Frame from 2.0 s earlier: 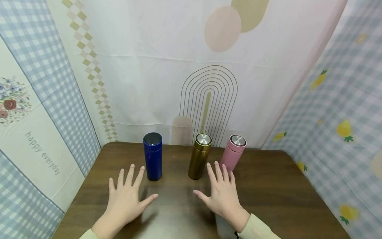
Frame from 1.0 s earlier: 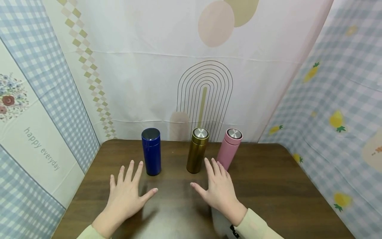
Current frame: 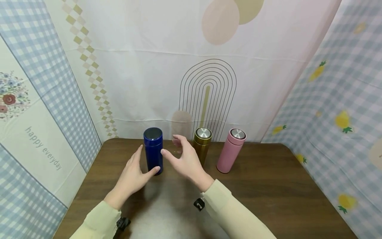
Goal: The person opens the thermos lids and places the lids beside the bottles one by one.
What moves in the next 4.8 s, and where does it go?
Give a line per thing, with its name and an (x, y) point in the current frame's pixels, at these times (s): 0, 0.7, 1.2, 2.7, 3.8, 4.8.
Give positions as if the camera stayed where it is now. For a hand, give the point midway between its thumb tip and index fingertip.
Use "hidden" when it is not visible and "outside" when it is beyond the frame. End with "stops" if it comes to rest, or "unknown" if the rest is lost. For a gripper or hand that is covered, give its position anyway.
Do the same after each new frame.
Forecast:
blue thermos bottle: (154, 157) (155, 157) (156, 161) (156, 172) (157, 180) (153, 175)
blue thermos lid: (153, 135) (153, 136) (162, 145) (190, 166) (186, 173) (187, 176)
left hand: (152, 156) (156, 151) (159, 158) (167, 172) (164, 179) (162, 175)
right hand: (170, 143) (159, 138) (165, 145) (186, 163) (184, 171) (184, 170)

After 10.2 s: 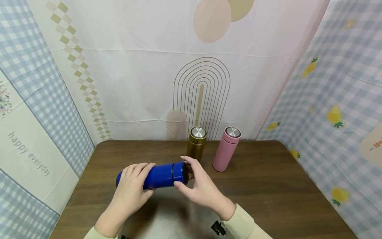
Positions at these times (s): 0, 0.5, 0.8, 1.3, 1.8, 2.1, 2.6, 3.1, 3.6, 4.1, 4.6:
blue thermos lid: (180, 173) (180, 174) (179, 174) (180, 175) (179, 176) (179, 175) (181, 180) (180, 176) (181, 181) (181, 180) (184, 178)
left hand: (157, 177) (156, 177) (156, 178) (157, 179) (155, 178) (155, 178) (155, 178) (155, 178) (155, 177) (153, 178) (147, 178)
right hand: (179, 169) (182, 168) (180, 172) (180, 170) (180, 174) (179, 173) (182, 174) (179, 174) (180, 176) (178, 178) (181, 177)

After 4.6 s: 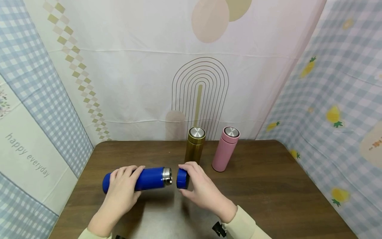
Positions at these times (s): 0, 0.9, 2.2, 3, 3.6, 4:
blue thermos bottle: (138, 180) (140, 162) (141, 155) stops
blue thermos lid: (183, 179) (178, 175) (163, 193) (163, 192) (165, 196) (165, 196)
left hand: (146, 179) (144, 161) (144, 154) (143, 156) (152, 171) (174, 165)
right hand: (180, 178) (176, 174) (164, 191) (164, 188) (191, 174) (202, 157)

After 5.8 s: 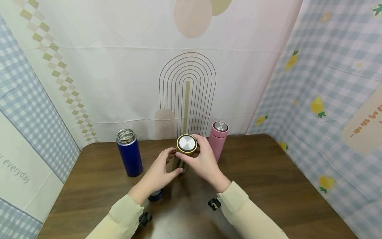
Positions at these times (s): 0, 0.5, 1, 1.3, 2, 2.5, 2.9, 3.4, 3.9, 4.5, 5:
gold thermos bottle: (182, 161) (173, 167) (162, 176) (159, 177) (154, 176) (157, 180) (157, 180) (157, 181) (162, 186) (149, 178) (149, 179)
gold thermos lid: (187, 144) (190, 147) (189, 157) (189, 160) (189, 165) (189, 165) (190, 167) (190, 168) (188, 174) (184, 169) (183, 169)
left hand: (181, 159) (181, 162) (175, 170) (173, 171) (170, 171) (170, 176) (170, 176) (169, 177) (173, 185) (164, 173) (164, 174)
right hand: (185, 146) (187, 150) (187, 159) (188, 160) (188, 163) (187, 167) (187, 168) (187, 169) (183, 177) (184, 166) (183, 167)

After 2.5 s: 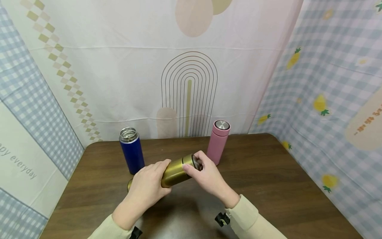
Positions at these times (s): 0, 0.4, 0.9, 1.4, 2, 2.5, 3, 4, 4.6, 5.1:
gold thermos bottle: (159, 177) (159, 178) (158, 179) (164, 183) (150, 175) (150, 177) (151, 176) (152, 178) stops
gold thermos lid: (190, 163) (191, 164) (191, 166) (189, 172) (185, 166) stops
left hand: (171, 173) (171, 173) (171, 175) (175, 182) (166, 171) (165, 172) (166, 172) (166, 174) stops
right hand: (188, 164) (188, 165) (188, 167) (184, 174) (185, 163) (184, 165) (184, 166) (186, 162) (185, 165) (184, 165)

